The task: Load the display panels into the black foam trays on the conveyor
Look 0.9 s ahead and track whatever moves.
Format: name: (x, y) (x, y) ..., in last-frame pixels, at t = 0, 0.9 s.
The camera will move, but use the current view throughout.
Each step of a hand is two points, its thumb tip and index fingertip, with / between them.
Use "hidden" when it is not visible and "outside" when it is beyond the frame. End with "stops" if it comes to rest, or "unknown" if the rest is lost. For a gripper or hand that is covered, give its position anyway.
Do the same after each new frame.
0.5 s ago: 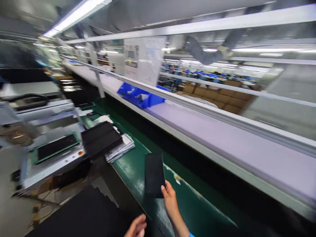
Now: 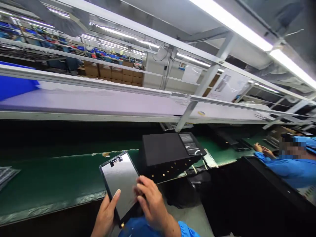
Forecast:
silver-backed display panel: (121, 186) (192, 145)
left hand: (119, 188)/(121, 183) (190, 149)/(184, 144)
right hand: (140, 199)/(135, 188) (197, 143)/(194, 139)

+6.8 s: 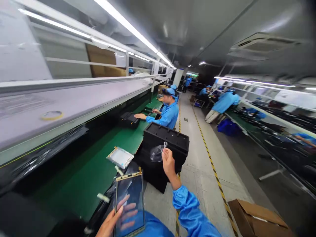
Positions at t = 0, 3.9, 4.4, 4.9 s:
clear touchscreen glass panel: (129, 204) (93, 100) stops
right hand: (161, 153)/(162, 151) (101, 99)/(101, 98) (127, 155)/(121, 156) (126, 163)/(121, 159)

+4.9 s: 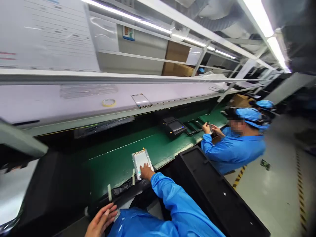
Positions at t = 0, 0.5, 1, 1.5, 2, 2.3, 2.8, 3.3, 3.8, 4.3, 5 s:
clear touchscreen glass panel: (143, 163) (143, 163) (140, 163) (118, 185) (114, 192) (114, 197) (108, 216) (96, 222) (99, 212) (102, 217) (96, 229)
clear protective film: hidden hidden hidden hidden hidden hidden hidden (95, 220) (142, 171) hidden hidden
clear protective film: hidden hidden hidden hidden hidden hidden hidden hidden hidden (100, 216) (90, 217)
left hand: (107, 209)/(112, 205) (99, 216)/(105, 211) (102, 206)/(109, 202) (116, 186)/(120, 181) (107, 197)/(114, 189) (105, 201)/(112, 191) outside/(106, 216) (90, 232)/(93, 208) (71, 233)/(73, 222) (79, 235)/(82, 224) outside
right hand: (142, 176)/(140, 167) (137, 174)/(138, 165) (147, 165)/(147, 159) (115, 218)/(112, 197) (110, 230)/(108, 212) (110, 225)/(112, 225) outside/(95, 236) (100, 203)/(96, 204) (147, 173)/(149, 171) (130, 190)/(132, 192) (109, 206)/(117, 201)

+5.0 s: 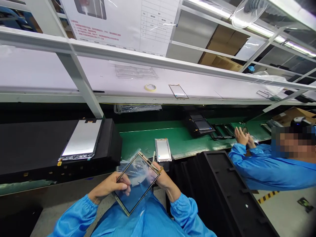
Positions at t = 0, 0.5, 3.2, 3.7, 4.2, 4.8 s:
clear touchscreen glass panel: (136, 182) (130, 176) (187, 112) (180, 91) stops
clear protective film: (134, 172) (143, 179) hidden hidden hidden hidden
left hand: (129, 186)/(128, 185) (129, 177)/(127, 163) unknown
right hand: (147, 171)/(150, 170) (151, 183)/(149, 181) (197, 111)/(195, 108) (188, 89)/(186, 92) (188, 95)/(187, 92) (166, 159)/(160, 154)

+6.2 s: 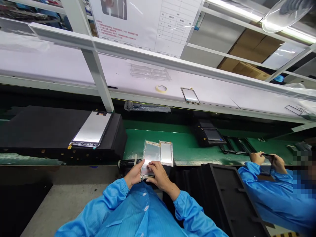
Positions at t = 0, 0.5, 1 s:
clear touchscreen glass panel: (151, 160) (146, 162) (139, 176)
clear protective film: (151, 160) (145, 163) (185, 155)
left hand: (146, 159)/(152, 160) (141, 168)/(146, 159) (126, 190)/(136, 175)
right hand: (146, 181)/(147, 166) (144, 177)/(143, 178) (203, 158)/(204, 158)

